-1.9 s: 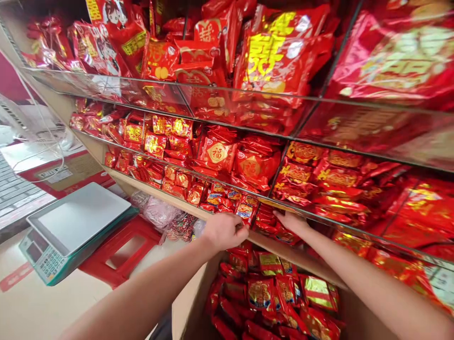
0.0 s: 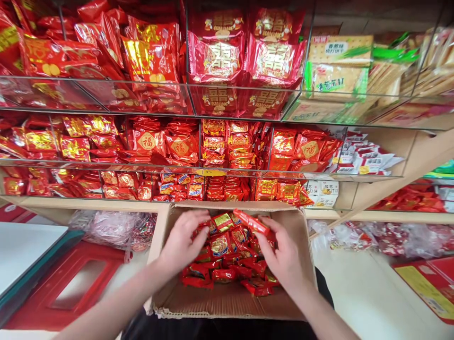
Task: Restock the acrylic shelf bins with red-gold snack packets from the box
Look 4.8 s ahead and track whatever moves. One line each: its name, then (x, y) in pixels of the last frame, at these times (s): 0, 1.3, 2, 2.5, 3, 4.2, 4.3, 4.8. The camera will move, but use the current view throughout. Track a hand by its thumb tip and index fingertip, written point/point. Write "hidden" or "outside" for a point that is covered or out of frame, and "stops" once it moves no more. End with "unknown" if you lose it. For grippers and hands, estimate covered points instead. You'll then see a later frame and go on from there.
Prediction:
left hand: (209, 229)/(212, 219) (192, 201)/(189, 209) (190, 201)/(188, 208) (192, 200)/(189, 207) (193, 202)/(188, 209) (236, 249)/(236, 247) (236, 249)/(238, 248) (236, 247)/(240, 253)

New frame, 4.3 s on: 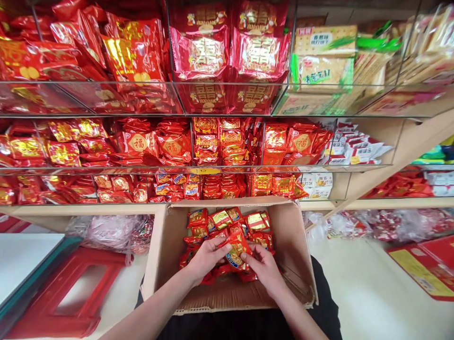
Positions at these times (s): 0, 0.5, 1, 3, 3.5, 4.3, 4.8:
red-gold snack packet: hidden hidden hidden hidden hidden (233, 255) (241, 260)

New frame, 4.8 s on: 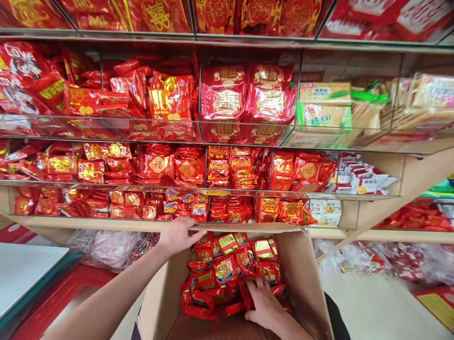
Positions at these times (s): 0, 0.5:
red-gold snack packet: (250, 291) (261, 276)
left hand: (202, 231)/(198, 227) (235, 267)/(232, 249)
right hand: (252, 319)/(245, 280) (273, 270)/(266, 265)

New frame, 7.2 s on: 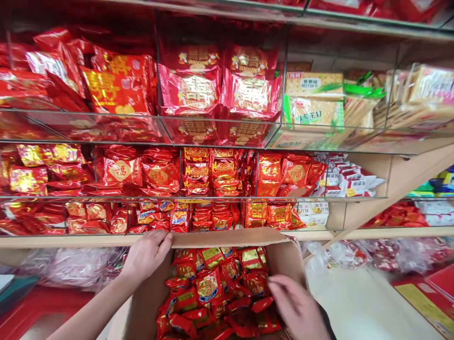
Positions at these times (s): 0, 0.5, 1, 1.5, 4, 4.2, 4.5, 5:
red-gold snack packet: (253, 258) (249, 259) (245, 283) (232, 302) hidden hidden hidden hidden
left hand: (171, 235)/(169, 243) (169, 236)/(166, 246) (188, 253)/(194, 235) (212, 278)/(228, 284) (170, 237)/(169, 245) stops
right hand: (278, 287)/(274, 275) (249, 270)/(250, 257) (251, 277)/(252, 269) (243, 303)/(242, 293) unknown

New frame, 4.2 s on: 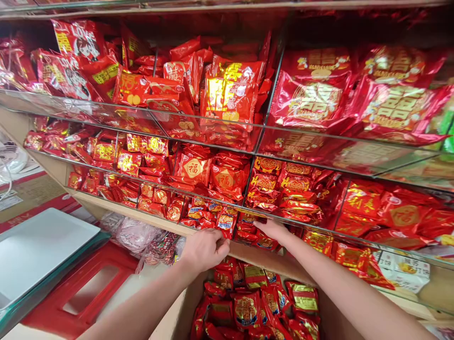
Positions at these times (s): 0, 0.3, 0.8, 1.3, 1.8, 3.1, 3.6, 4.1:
red-gold snack packet: (246, 308) (246, 308) (250, 310) outside outside outside outside outside
left hand: (226, 240)/(220, 245) (228, 237)/(222, 245) (229, 240)/(221, 248) (282, 319)/(282, 295) (289, 329)/(285, 338) outside outside (281, 326)/(278, 306)
right hand: (256, 226)/(261, 218) (277, 302)/(267, 290) (247, 325)/(248, 298) (302, 335)/(297, 326) outside/(302, 339) outside/(312, 335) outside outside

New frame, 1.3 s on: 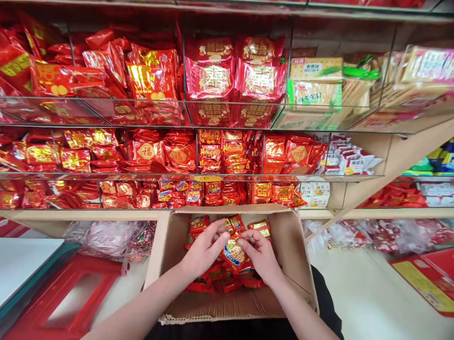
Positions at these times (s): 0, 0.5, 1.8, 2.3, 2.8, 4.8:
red-gold snack packet: (235, 249) (238, 251) (248, 257) (249, 257) (242, 255) hidden
left hand: (223, 233)/(227, 224) (228, 237)/(230, 246) (241, 258)/(238, 254) (245, 264)/(250, 246) (227, 240)/(229, 234) (188, 201)/(188, 209)
right hand: (239, 240)/(240, 239) (242, 251)/(243, 245) (263, 248)/(254, 244) (264, 240)/(256, 247) (259, 235)/(252, 241) (206, 191)/(211, 188)

